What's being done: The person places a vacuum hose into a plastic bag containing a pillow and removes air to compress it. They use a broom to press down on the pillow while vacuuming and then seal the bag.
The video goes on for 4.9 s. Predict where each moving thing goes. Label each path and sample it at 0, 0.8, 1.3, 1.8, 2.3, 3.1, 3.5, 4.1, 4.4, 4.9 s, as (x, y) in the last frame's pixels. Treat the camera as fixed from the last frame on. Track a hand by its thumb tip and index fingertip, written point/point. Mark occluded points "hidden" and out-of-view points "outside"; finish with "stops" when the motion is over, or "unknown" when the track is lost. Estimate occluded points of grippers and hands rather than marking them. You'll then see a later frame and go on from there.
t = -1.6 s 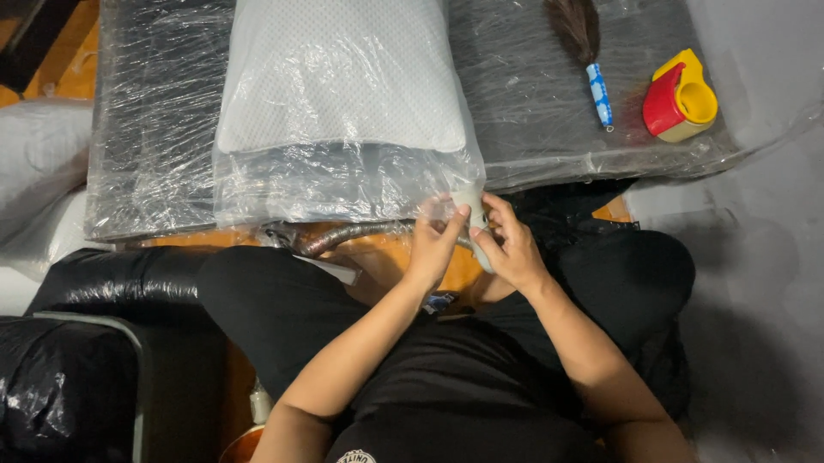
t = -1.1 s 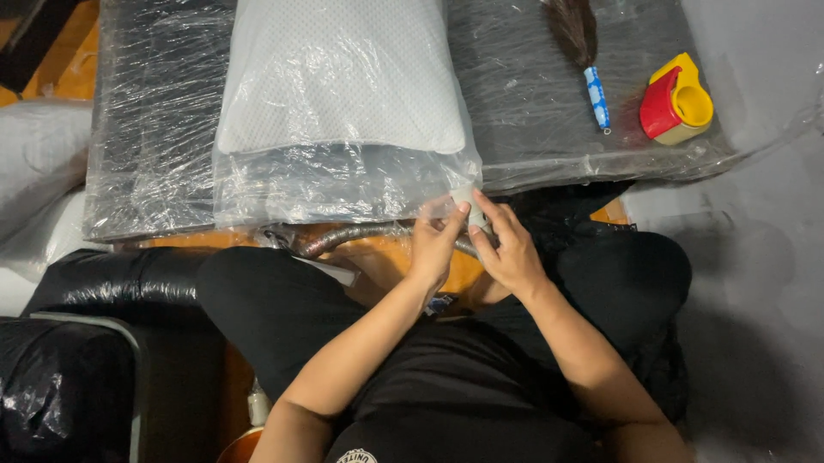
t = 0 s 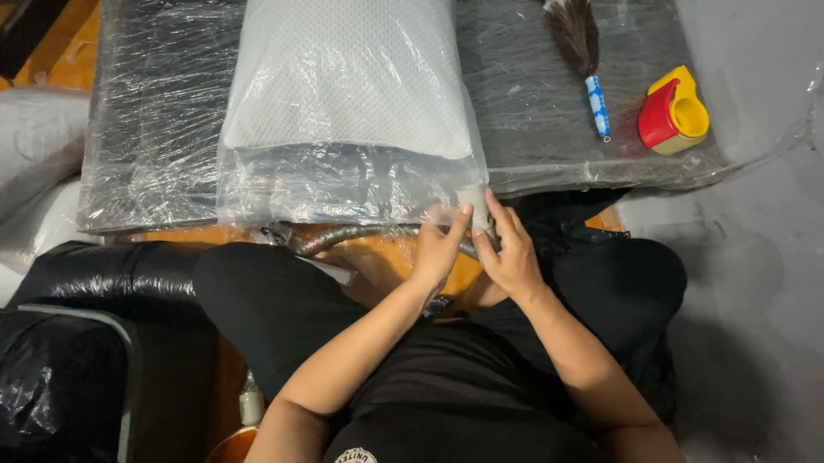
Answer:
white pillow in clear plastic bag: (349, 103) (350, 99) (348, 100) (345, 102) (344, 103) (344, 93) (351, 83) (360, 97) (363, 106) (368, 105)
vacuum hose with grey nozzle: (483, 234) (487, 229) (474, 233) (477, 235) (472, 236) (455, 231) (461, 227) (478, 225) (478, 225) (473, 230)
left hand: (476, 205)/(470, 213) (486, 248)/(474, 216) (470, 236)/(459, 211) (474, 234)/(462, 224) (465, 223)/(459, 207) (454, 217)/(449, 211) (451, 208)/(461, 216) (378, 261)/(386, 247) (290, 277)/(307, 269) (228, 311)/(238, 312)
right hand: (475, 230)/(486, 195) (481, 213)/(499, 182) (476, 216)/(475, 205) (481, 190)/(495, 178) (467, 197)/(468, 203) (427, 196)/(418, 198) (427, 198)/(429, 203) (445, 182)/(450, 190) (445, 180)/(464, 194) (448, 188)/(465, 191)

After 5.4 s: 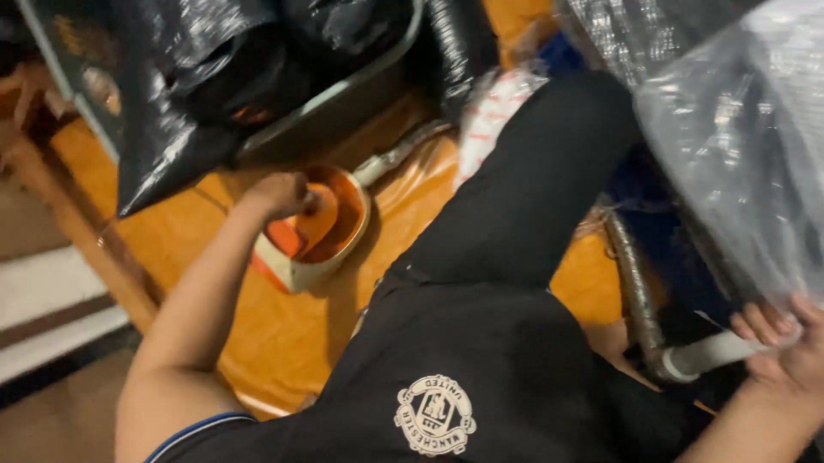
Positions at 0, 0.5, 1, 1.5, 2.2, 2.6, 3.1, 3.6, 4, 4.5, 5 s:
white pillow in clear plastic bag: (753, 141) (727, 149) outside outside outside outside outside outside outside outside outside
vacuum hose with grey nozzle: (715, 351) (717, 351) (731, 338) (739, 351) (744, 361) (729, 348) (728, 348) (730, 346) (729, 340) (755, 344) (744, 342)
left hand: (325, 201)/(303, 202) (293, 274)/(272, 272) (286, 254)/(266, 247) unknown
right hand: (795, 298)/(794, 326) (812, 312)/(810, 323) (771, 288)/(773, 313) (770, 294)/(768, 310) (775, 302)/(778, 329) (753, 291)/(749, 304) (750, 292)/(748, 310) (752, 290)/(747, 308) (747, 289)/(740, 301) (771, 291)/(764, 316) (744, 301)/(748, 298)

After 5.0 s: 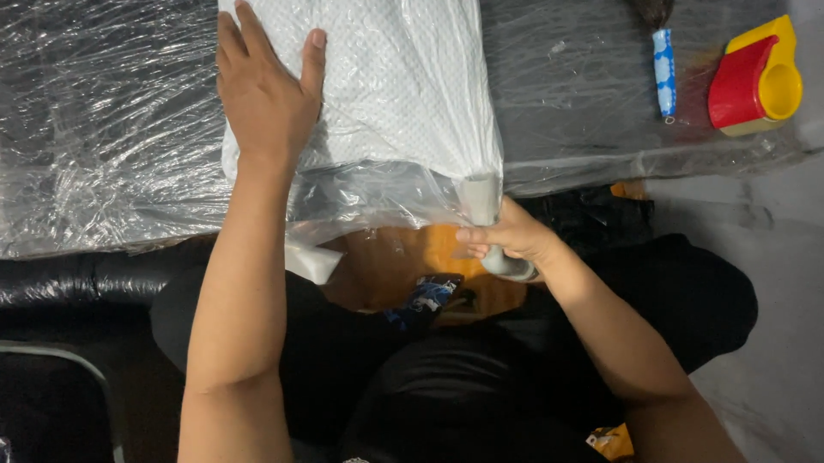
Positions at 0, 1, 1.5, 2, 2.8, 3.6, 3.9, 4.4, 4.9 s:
white pillow in clear plastic bag: (364, 103) (360, 75) (363, 68) (376, 73) (373, 55) (370, 35) (371, 38) (371, 32) (371, 30)
vacuum hose with grey nozzle: (493, 256) (492, 255) (498, 258) (509, 261) stops
left hand: (315, 34)/(238, 5) (320, 39)/(243, 8) (283, 16)/(200, 19) (306, 44)/(266, 67) (308, 43)/(271, 69) (312, 47)/(276, 73) (312, 48)/(276, 74) stops
right hand: (457, 239)/(461, 226) (452, 229)/(472, 236) (456, 228)/(482, 237) (474, 232)/(482, 232) (471, 230)/(479, 229) stops

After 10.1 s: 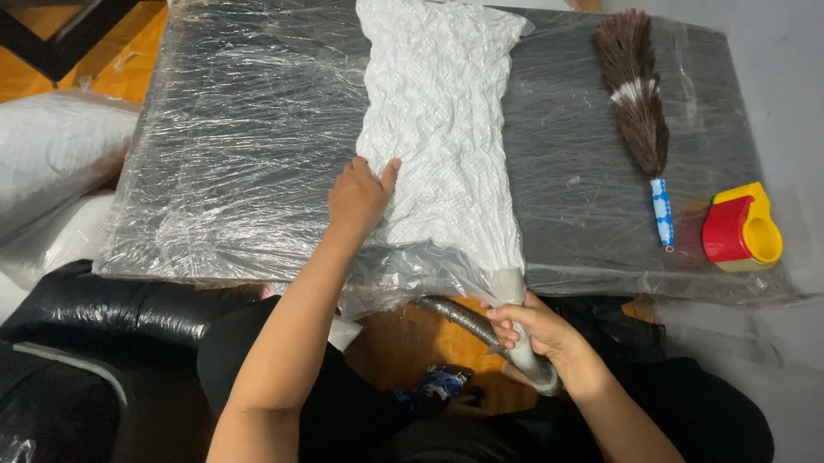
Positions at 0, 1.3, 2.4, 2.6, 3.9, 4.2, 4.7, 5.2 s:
left hand: (397, 163)/(365, 173) (398, 164)/(367, 177) (398, 164)/(367, 177) (398, 165)/(367, 178) (416, 147)/(380, 94) (472, 137)/(431, 93) (466, 136)/(444, 96) (476, 105)/(433, 77)

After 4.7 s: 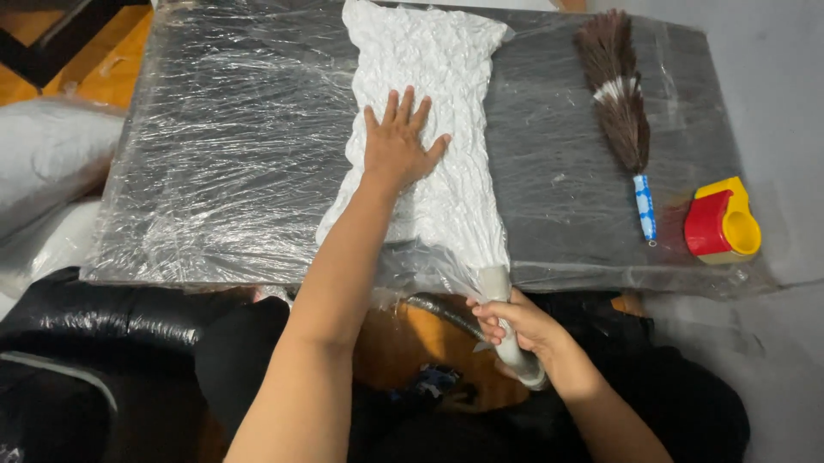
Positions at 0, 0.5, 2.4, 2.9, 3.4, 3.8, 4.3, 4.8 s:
white pillow in clear plastic bag: (417, 152) (417, 151) (417, 146) (417, 143) (415, 146) (411, 155) (420, 156) (418, 171)
vacuum hose with grey nozzle: (507, 345) (506, 345) (504, 324) (504, 328) (501, 318) (504, 330) (506, 334) (505, 351)
left hand: (449, 136)/(427, 96) (458, 105)/(416, 78) unknown

